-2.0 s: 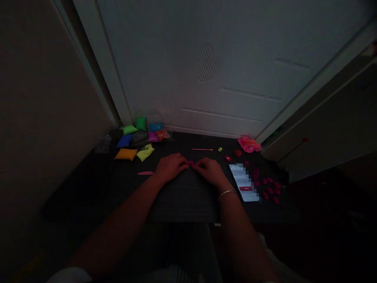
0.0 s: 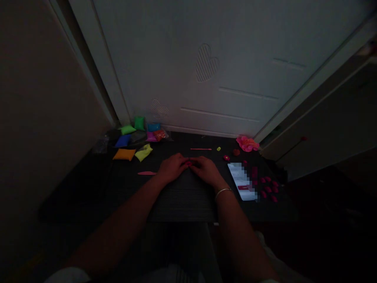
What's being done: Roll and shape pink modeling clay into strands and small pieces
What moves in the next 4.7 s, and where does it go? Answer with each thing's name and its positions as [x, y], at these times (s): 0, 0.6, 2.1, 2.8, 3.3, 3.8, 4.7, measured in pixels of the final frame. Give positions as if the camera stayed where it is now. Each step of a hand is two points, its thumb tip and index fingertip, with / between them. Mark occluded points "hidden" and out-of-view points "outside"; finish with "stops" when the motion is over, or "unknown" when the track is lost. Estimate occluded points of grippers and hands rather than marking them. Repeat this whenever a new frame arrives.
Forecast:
left hand: [188, 165]/[189, 161] [187, 165]/[187, 163] [181, 159]/[184, 155] [184, 166]/[186, 163] stops

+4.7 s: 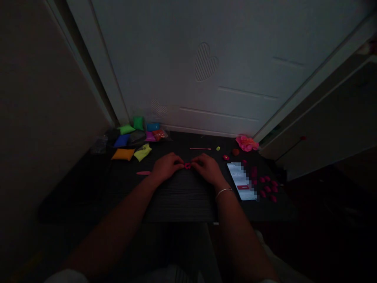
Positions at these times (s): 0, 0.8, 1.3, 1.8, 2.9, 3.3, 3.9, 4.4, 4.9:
left hand: [184, 166]/[183, 165] [185, 167]/[185, 165] [182, 163]/[185, 162] [185, 166]/[186, 161] [178, 156]/[178, 159] [185, 160]/[187, 161] [187, 162]/[190, 158] [187, 162]/[190, 161] [187, 163]/[189, 163]
right hand: [192, 165]/[191, 163] [189, 169]/[187, 167] [190, 166]/[190, 161] [188, 167]/[188, 159] [190, 162]/[189, 157] [186, 164]/[182, 158] [185, 164]/[182, 157] [187, 164]/[184, 162] [186, 166]/[182, 161]

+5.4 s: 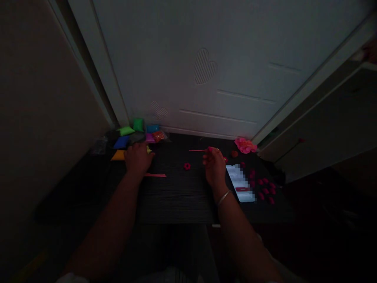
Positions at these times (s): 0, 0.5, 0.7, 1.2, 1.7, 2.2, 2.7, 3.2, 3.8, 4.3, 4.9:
yellow clay bag: [147, 151] [173, 151] [180, 157] [181, 157] [180, 156] [180, 156] [180, 156] [178, 156] [183, 161] [173, 155] [155, 153]
small yellow clay piece: hidden hidden hidden hidden hidden hidden hidden [187, 160] [191, 157] [203, 150] [202, 150]
left hand: [153, 152]/[148, 145] [174, 156]/[176, 143] [182, 163]/[186, 151] [181, 163]/[186, 154] [181, 162]/[186, 160] [179, 161]/[182, 161] [177, 163]/[183, 165] [175, 158]/[179, 156] [184, 164]/[190, 158] [173, 149]/[172, 147] [154, 153]/[154, 148]
right hand: [212, 150]/[211, 149] [190, 160]/[189, 157] [187, 164]/[184, 160] [185, 163]/[183, 158] [184, 163]/[183, 157] [183, 165]/[182, 159] [183, 167]/[184, 168] [185, 164]/[185, 163] [189, 160]/[186, 158] [204, 152]/[204, 155] [202, 152]/[200, 153]

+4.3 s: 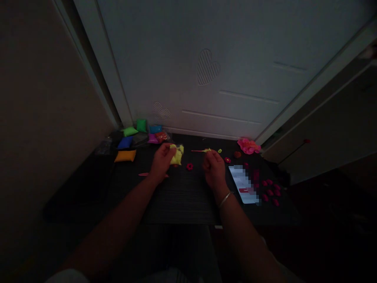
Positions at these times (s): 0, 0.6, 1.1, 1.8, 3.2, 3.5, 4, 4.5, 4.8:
yellow clay bag: [176, 155] [158, 154] [144, 152] stops
small yellow clay piece: [206, 150] [204, 151] [192, 159] [187, 158] hidden hidden hidden hidden hidden
left hand: [176, 149]/[175, 147] [157, 154]/[157, 148] [188, 165]/[193, 158] [187, 160]/[187, 159] [186, 157]/[187, 158] [185, 157]/[187, 157] [186, 164]/[188, 162] [191, 170]/[192, 163] [191, 170]/[190, 164]
right hand: [207, 152]/[207, 156] [205, 152]/[203, 153] [190, 162]/[191, 166] [190, 162]/[186, 164] [196, 158]/[193, 157] [196, 157]/[195, 155] [200, 155]/[197, 153] [200, 155]/[196, 152] [198, 155]/[194, 156]

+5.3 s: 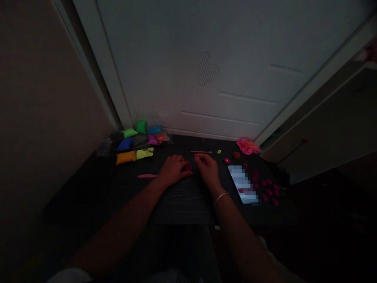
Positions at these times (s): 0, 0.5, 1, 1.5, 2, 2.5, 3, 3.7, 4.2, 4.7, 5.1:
dark pink clay piece: [188, 167] [188, 168] [188, 168] [188, 168] [188, 168] [188, 168] [187, 167] [189, 161] [185, 159] stops
small yellow clay piece: hidden hidden [195, 160] hidden hidden hidden [187, 166] [189, 160] [185, 158] stops
left hand: [192, 174]/[190, 164] [191, 173]/[189, 164] [189, 172]/[188, 164] [189, 171]/[188, 166] [189, 171]/[188, 166] [189, 171]/[189, 166] [189, 170]/[188, 165] [189, 162]/[187, 159] [186, 160]/[182, 155] stops
right hand: [196, 158]/[194, 156] [196, 157]/[195, 157] [195, 160]/[192, 157] [190, 168]/[188, 166] [196, 168]/[188, 167] [196, 168]/[188, 167] [192, 170]/[189, 160] [189, 166]/[189, 155] [189, 165]/[189, 154] [190, 163]/[186, 160] [188, 165]/[190, 152]

